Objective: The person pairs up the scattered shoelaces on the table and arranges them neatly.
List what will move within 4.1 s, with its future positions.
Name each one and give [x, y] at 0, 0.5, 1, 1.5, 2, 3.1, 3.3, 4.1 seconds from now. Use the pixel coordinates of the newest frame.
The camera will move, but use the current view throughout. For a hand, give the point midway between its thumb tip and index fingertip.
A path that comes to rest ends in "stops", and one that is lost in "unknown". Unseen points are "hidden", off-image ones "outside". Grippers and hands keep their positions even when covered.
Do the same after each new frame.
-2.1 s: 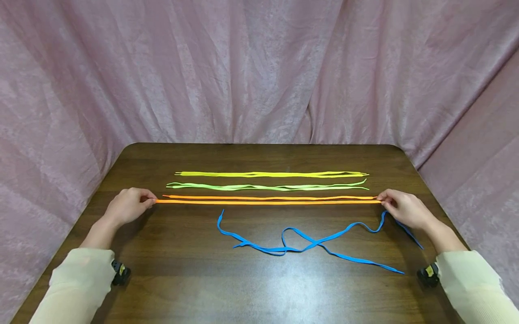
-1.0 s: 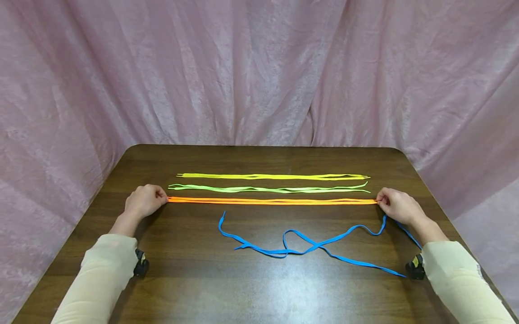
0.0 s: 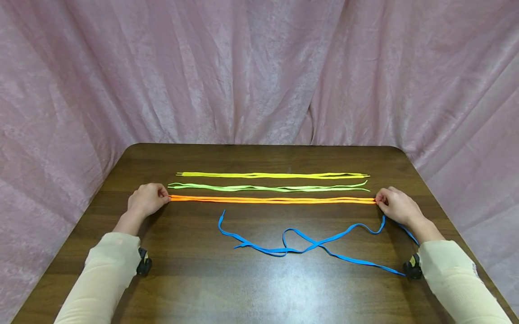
blue shoelace: [332, 238] [332, 238] [332, 238] [332, 238] [332, 238] [332, 239] [329, 239] [312, 239]
left hand: [166, 198] [165, 197] [180, 198] [207, 209] [233, 228] [242, 236] [240, 232] [224, 223]
right hand: [375, 203] [375, 203] [374, 203] [366, 207] [362, 212] [352, 219] [350, 220] [349, 229]

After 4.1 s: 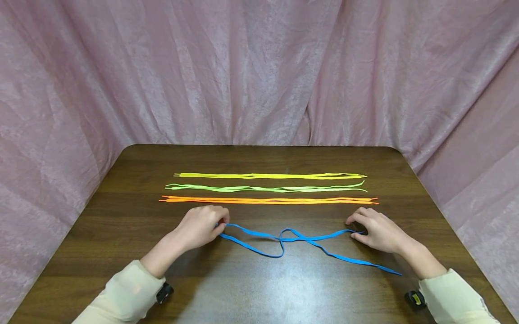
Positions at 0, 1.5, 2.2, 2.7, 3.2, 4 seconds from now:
blue shoelace: [310, 239] [281, 217] [274, 214] [269, 212] stops
left hand: [222, 224] [186, 214] [169, 213] [159, 211] [158, 212] [161, 206]
right hand: [346, 230] [352, 219] [360, 215] [368, 214] [371, 212] [367, 209]

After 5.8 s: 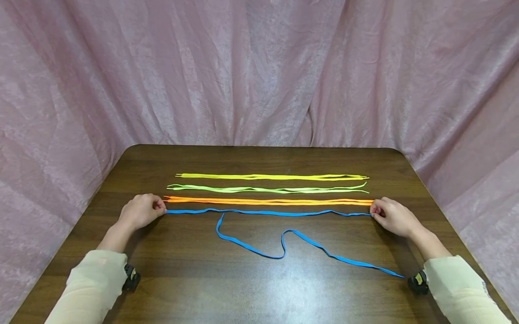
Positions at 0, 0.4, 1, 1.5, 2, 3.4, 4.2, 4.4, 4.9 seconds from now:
left hand: [163, 210] [164, 209] [165, 210] [166, 209] [180, 211] [219, 232] [214, 233] [215, 231] [214, 229]
right hand: [370, 215] [370, 215] [373, 214] [373, 214] [370, 214] [358, 228] [355, 248] [354, 253] [363, 263]

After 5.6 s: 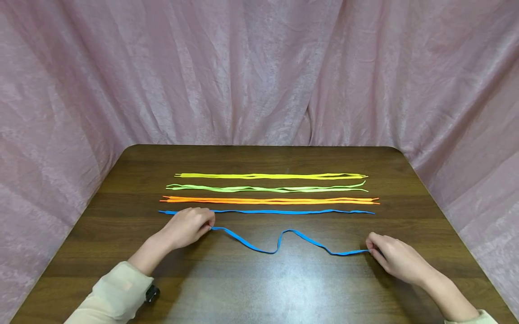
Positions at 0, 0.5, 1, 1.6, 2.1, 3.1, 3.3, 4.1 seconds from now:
blue shoelace: [291, 230] [286, 233] [279, 229] [274, 227] [270, 223] [266, 216] stops
left hand: [208, 227] [199, 224] [187, 224] [174, 222] [166, 219] [162, 211] stops
right hand: [368, 250] [366, 243] [366, 231] [367, 226] [367, 221] [361, 213] stops

